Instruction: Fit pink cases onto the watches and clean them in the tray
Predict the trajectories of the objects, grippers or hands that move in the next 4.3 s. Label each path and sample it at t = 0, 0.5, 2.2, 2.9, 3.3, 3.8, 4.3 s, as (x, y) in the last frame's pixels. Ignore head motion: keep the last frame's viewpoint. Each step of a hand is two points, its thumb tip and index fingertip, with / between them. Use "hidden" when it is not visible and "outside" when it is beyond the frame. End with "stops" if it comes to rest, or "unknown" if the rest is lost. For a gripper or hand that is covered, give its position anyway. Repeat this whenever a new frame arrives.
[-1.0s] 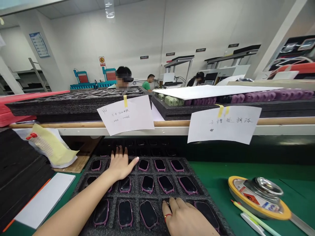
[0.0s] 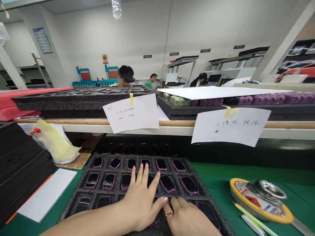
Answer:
white smartwatch: hidden (174, 217) (156, 214) (155, 215) (165, 222) (165, 213) (168, 218)
purple smartwatch: (208, 214) hidden hidden (148, 216) (149, 217) (157, 211) (160, 217)
purple smartwatch: hidden hidden (145, 216) (145, 218) (142, 217) (150, 211) (153, 215)
purple smartwatch: (127, 213) (127, 213) (127, 213) (124, 223) (130, 216) (143, 211) (144, 213)

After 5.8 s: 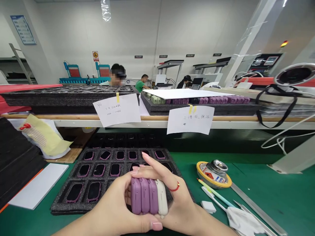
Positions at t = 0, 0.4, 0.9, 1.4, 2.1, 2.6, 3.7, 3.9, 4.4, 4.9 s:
white smartwatch: (162, 197) (158, 195) (151, 189) (155, 196) (162, 197) (162, 193) (153, 196) (154, 196) (153, 196) (156, 200)
purple smartwatch: (153, 196) (150, 194) (143, 188) (147, 196) (153, 196) (154, 192) (145, 193) (146, 195) (146, 195) (147, 200)
purple smartwatch: (145, 195) (142, 192) (135, 189) (140, 198) (145, 195) (146, 191) (138, 192) (138, 194) (137, 196) (139, 202)
purple smartwatch: (136, 195) (135, 191) (127, 189) (132, 201) (136, 193) (137, 188) (130, 190) (131, 193) (129, 197) (131, 203)
left hand: (163, 223)/(154, 183) (158, 218)/(152, 181) (161, 210)/(151, 176) (155, 205)/(157, 180) (164, 229)/(160, 180) (150, 203)/(155, 181) (161, 216)/(155, 175) (163, 224)/(155, 174) (161, 212)/(150, 176) (153, 203)/(154, 185)
right hand: (137, 219)/(146, 155) (137, 210)/(145, 151) outside/(148, 159) (157, 168)/(133, 160) (135, 215)/(149, 149) (139, 211)/(147, 147) (134, 213)/(142, 154) (134, 212)/(142, 154) (151, 233)/(155, 157) (154, 179)/(134, 156)

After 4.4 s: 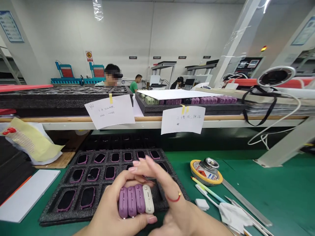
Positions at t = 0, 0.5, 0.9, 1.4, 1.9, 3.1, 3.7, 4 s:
white smartwatch: (148, 199) (150, 205) (151, 195) (156, 195) (141, 191) (136, 202) stops
purple smartwatch: (140, 199) (142, 205) (143, 196) (147, 193) (129, 184) (124, 188) (123, 189) (124, 194)
purple smartwatch: (132, 201) (133, 207) (135, 198) (138, 190) (124, 185) (119, 189) (118, 190) (120, 207)
purple smartwatch: (124, 203) (125, 209) (128, 203) (131, 189) (120, 185) (115, 191) stops
left hand: (156, 216)/(145, 178) (148, 207)/(148, 189) (145, 210)/(139, 168) (152, 218)/(131, 157) (141, 180)/(144, 178) (124, 190)/(145, 193) (126, 190)/(147, 197) (125, 179)/(148, 197)
right hand: outside/(148, 160) (148, 183)/(128, 159) (124, 231)/(133, 153) (132, 205)/(141, 150) (140, 211)/(137, 176) (132, 227)/(136, 177) (133, 223)/(133, 176) (131, 225)/(134, 181)

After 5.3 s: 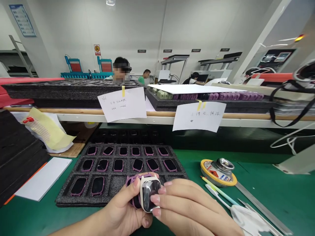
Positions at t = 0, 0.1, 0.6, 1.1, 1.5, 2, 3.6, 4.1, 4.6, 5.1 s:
white smartwatch: (150, 193) (150, 193) (153, 199) (174, 180) (179, 187) stops
purple smartwatch: (138, 194) (139, 194) (138, 203) (141, 183) (145, 182) (145, 194) (145, 196) (151, 198) (161, 175) (163, 188)
purple smartwatch: (133, 184) (134, 183) (134, 203) (133, 183) (136, 186) (135, 196) (133, 199) (136, 197) (134, 182) (138, 181)
purple smartwatch: (129, 182) (130, 182) (130, 183) (128, 179) (130, 189) (130, 198) (128, 201) (130, 199) (126, 178) (129, 187)
left hand: (139, 176)/(153, 176) (141, 176)/(154, 177) (141, 174)/(162, 192) (146, 173)/(145, 171) (140, 166)/(149, 172) (143, 168)/(149, 188) (139, 170)/(152, 185) (141, 171)/(150, 196) (142, 165)/(142, 170) (134, 162)/(149, 172)
right hand: (168, 214)/(155, 213) (158, 213)/(151, 201) (150, 213)/(148, 177) (173, 190)/(167, 169) (174, 191)/(167, 168) (153, 195)/(152, 199) (158, 215)/(144, 212) (142, 223)/(148, 181) (154, 185)/(157, 159) (158, 171)/(155, 164)

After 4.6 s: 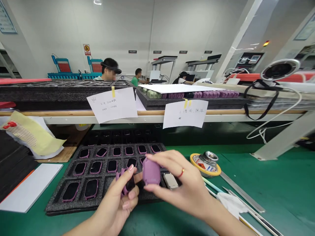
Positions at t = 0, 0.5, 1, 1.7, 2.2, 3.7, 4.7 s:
purple smartwatch: (152, 172) (155, 185) stops
purple smartwatch: (127, 182) (132, 180) (139, 189) (140, 192) (139, 193) (135, 184) hidden
purple smartwatch: (119, 178) (122, 187) (127, 198) (126, 201) (126, 201) (110, 175) (137, 188)
left hand: (135, 164)/(135, 169) (126, 162)/(141, 171) (133, 166)/(144, 183) (132, 167)/(148, 180) (130, 168)/(147, 181) (113, 148)/(121, 177) (134, 162)/(147, 187)
right hand: (146, 183)/(147, 157) (150, 169)/(147, 162) (145, 191)/(147, 195) (163, 173)/(161, 173) (157, 217)/(137, 213) (136, 184)/(131, 171) (141, 196)/(142, 197)

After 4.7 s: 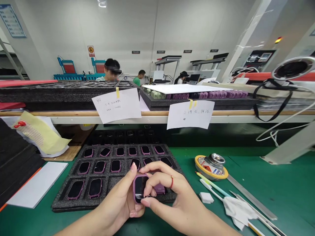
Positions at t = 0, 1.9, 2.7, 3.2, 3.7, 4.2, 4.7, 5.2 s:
purple smartwatch: (141, 188) (141, 194) (141, 187) (124, 187) (115, 189) stops
purple smartwatch: (75, 189) (75, 189) (75, 189) (75, 189) (73, 192) (70, 195) (83, 166) (69, 176)
purple smartwatch: (95, 187) (95, 187) (95, 187) (95, 187) (95, 187) (94, 191) (98, 166) (117, 175)
purple smartwatch: (84, 168) (84, 168) (84, 168) (84, 168) (84, 168) (84, 168) (87, 169) (72, 180)
purple smartwatch: (99, 167) (99, 167) (99, 167) (99, 167) (99, 167) (99, 167) (97, 171) (110, 174)
left hand: (138, 162)/(151, 188) (137, 167)/(149, 188) (139, 167)/(143, 181) (125, 186)/(128, 183) (84, 190)/(88, 186) (75, 188)/(75, 185) (89, 166)/(88, 163) (85, 176)/(83, 173)
right hand: (145, 196)/(147, 198) (142, 230)/(140, 195) (142, 202)/(142, 172) unknown

